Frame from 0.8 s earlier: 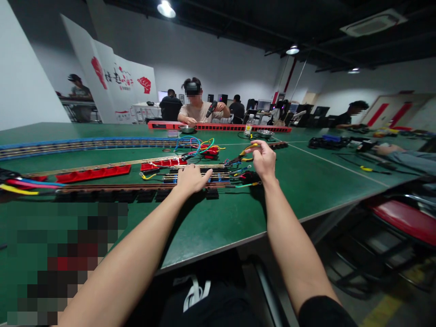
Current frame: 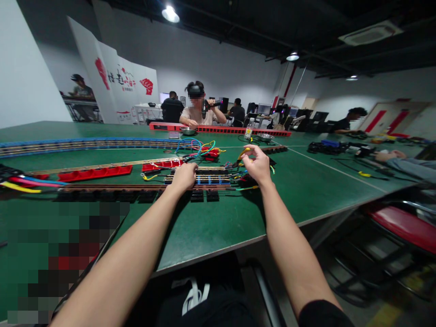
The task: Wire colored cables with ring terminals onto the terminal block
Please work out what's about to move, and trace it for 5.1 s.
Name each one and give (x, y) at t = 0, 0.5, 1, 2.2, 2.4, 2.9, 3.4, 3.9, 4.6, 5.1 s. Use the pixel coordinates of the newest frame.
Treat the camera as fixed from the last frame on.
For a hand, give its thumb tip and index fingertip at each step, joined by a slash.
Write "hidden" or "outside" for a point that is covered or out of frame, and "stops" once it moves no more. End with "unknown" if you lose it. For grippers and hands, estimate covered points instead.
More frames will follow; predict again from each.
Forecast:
yellow-handled pliers: (243, 157) (242, 158) (245, 158) (224, 179) (224, 178) (236, 161) (248, 160) (249, 160) (243, 157) (225, 170)
left hand: (193, 171)/(197, 170) (201, 172)/(197, 172) (205, 175)/(198, 171) stops
right hand: (244, 156)/(244, 148) (235, 160)/(239, 152) (244, 153)/(244, 148) (226, 181)/(214, 178) (226, 181)/(213, 177) (233, 165)/(232, 155) (250, 158)/(254, 153) (252, 158)/(255, 151) (242, 161)/(239, 152) (228, 171)/(217, 166)

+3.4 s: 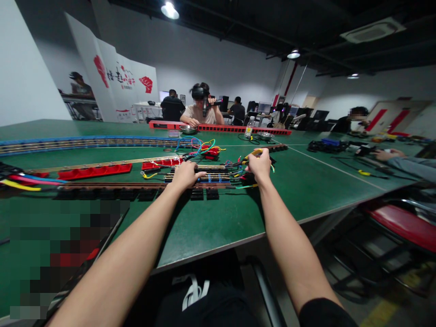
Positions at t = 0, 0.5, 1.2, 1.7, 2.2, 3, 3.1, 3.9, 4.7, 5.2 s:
yellow-handled pliers: (248, 158) (249, 159) (243, 156) (225, 169) (224, 174) (226, 164) (228, 161) (243, 157) (248, 158) (251, 155)
right hand: (250, 156)/(254, 151) (252, 156)/(254, 150) (242, 159)/(239, 150) (228, 170)/(217, 164) (229, 175)/(215, 172) (222, 165)/(221, 161) (226, 160)/(224, 157) (248, 146)/(244, 150) (257, 146)/(251, 150) (256, 155)/(256, 146)

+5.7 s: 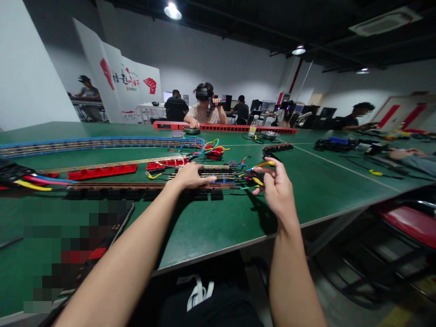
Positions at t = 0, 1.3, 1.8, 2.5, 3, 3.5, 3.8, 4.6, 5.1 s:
yellow-handled pliers: (258, 173) (239, 189) (241, 190) (253, 182) (250, 183) (260, 183) (256, 185) (243, 195) (239, 192)
left hand: (215, 179)/(204, 169) (215, 193)/(204, 168) stops
right hand: (264, 174)/(264, 159) (234, 199)/(231, 190) (235, 198)/(231, 188) (256, 182)/(253, 174) (250, 187)/(250, 174) (264, 193)/(271, 174) (261, 195)/(264, 175) (236, 200)/(234, 192) (240, 207)/(228, 203)

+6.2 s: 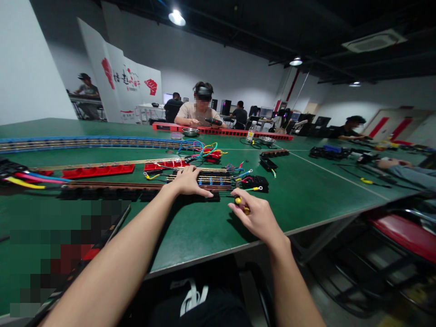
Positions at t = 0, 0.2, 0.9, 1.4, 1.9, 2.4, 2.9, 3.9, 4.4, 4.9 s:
yellow-handled pliers: (240, 201) (247, 192) (258, 188) (256, 194) (250, 207) (239, 204) (238, 206) (249, 201) (258, 193) (248, 176)
right hand: (233, 205)/(231, 195) (242, 194)/(246, 189) (262, 192)/(268, 179) (258, 197)/(259, 182) (251, 211)/(235, 200) (248, 216)/(228, 209) (248, 220)/(227, 213) (241, 208)/(248, 196) (267, 200)/(270, 182) (253, 180)/(255, 165)

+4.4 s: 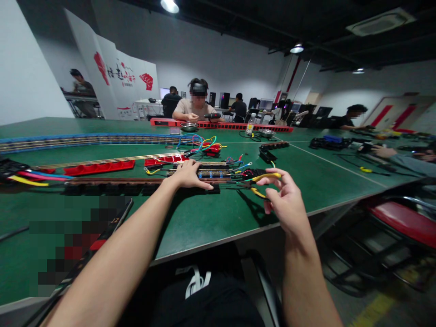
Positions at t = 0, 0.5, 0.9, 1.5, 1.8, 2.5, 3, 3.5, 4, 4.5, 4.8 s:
yellow-handled pliers: (257, 183) (247, 167) (248, 168) (246, 168) (247, 168) (238, 172) (235, 172) (239, 171) (243, 170) (245, 172) (246, 172)
right hand: (265, 189)/(268, 172) (251, 171)/(253, 156) (247, 173)/(250, 159) (246, 174)/(247, 159) (246, 173)/(248, 159) (244, 182)/(231, 172) (245, 186)/(227, 175) (238, 174)/(234, 166) (249, 167)/(244, 162) (256, 165)/(253, 165) (260, 165)/(258, 165)

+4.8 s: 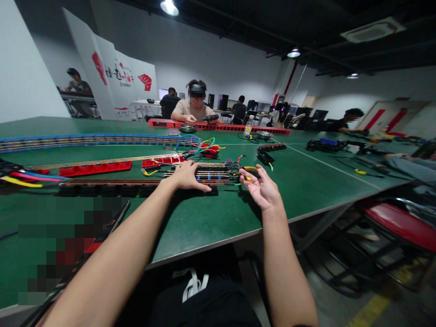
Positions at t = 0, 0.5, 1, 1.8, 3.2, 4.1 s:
yellow-handled pliers: (245, 174) (248, 173) (258, 147) (246, 153) (235, 160) (226, 168)
right hand: (258, 167)/(256, 167) (248, 174)/(255, 164) (261, 151)/(263, 136) (250, 153)/(247, 142) (238, 165)/(229, 153) (234, 173)/(220, 164)

